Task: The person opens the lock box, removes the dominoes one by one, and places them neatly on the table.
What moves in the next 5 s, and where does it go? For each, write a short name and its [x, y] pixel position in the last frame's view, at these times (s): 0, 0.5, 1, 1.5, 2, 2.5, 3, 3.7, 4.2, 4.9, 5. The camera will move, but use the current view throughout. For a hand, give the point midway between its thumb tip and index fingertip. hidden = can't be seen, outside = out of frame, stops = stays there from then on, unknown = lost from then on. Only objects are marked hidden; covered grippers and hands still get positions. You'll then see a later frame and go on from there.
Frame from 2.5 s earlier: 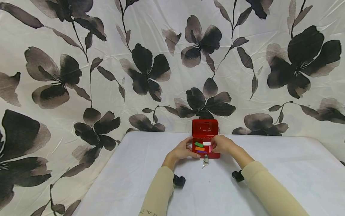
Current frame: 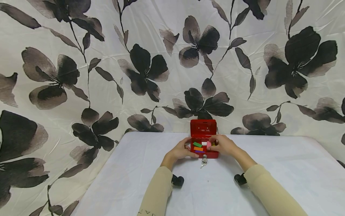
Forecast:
pink domino: [209, 146] [211, 145] [216, 144] [222, 143] [224, 142] [224, 143] [223, 143] stops
right hand: [203, 145] [204, 144] [210, 144] [215, 142] stops

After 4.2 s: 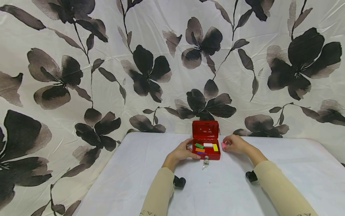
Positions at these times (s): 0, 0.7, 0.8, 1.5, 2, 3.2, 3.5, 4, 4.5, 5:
right hand: [217, 146] [218, 145] [218, 145] [220, 146] [215, 146] [208, 148] [207, 149] stops

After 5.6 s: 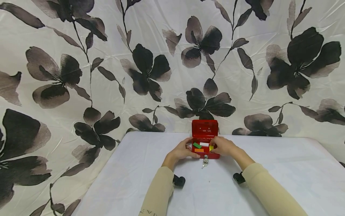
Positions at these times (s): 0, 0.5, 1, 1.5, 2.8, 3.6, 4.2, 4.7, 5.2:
yellow domino: [211, 148] [211, 148] [212, 146] [215, 144] [230, 143] stops
right hand: [205, 149] [205, 149] [206, 147] [208, 144] [223, 143] stops

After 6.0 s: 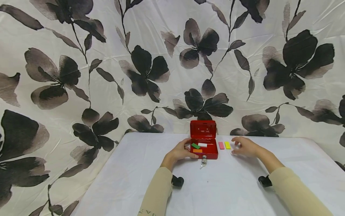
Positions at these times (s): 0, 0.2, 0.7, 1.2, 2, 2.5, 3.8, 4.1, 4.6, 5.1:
right hand: [225, 146] [225, 146] [216, 145] [206, 144] [198, 146] [196, 148] stops

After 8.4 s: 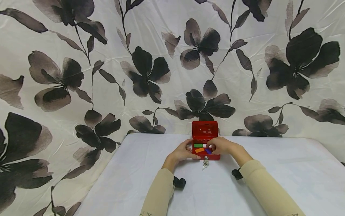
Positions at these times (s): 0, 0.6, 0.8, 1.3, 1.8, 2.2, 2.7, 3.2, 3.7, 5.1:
purple domino: [208, 151] [208, 148] [209, 146] [210, 145] [215, 144] [221, 144] [229, 143] [235, 143] stops
right hand: [203, 152] [202, 149] [203, 146] [205, 145] [208, 144] [214, 144] [222, 144] [228, 145] stops

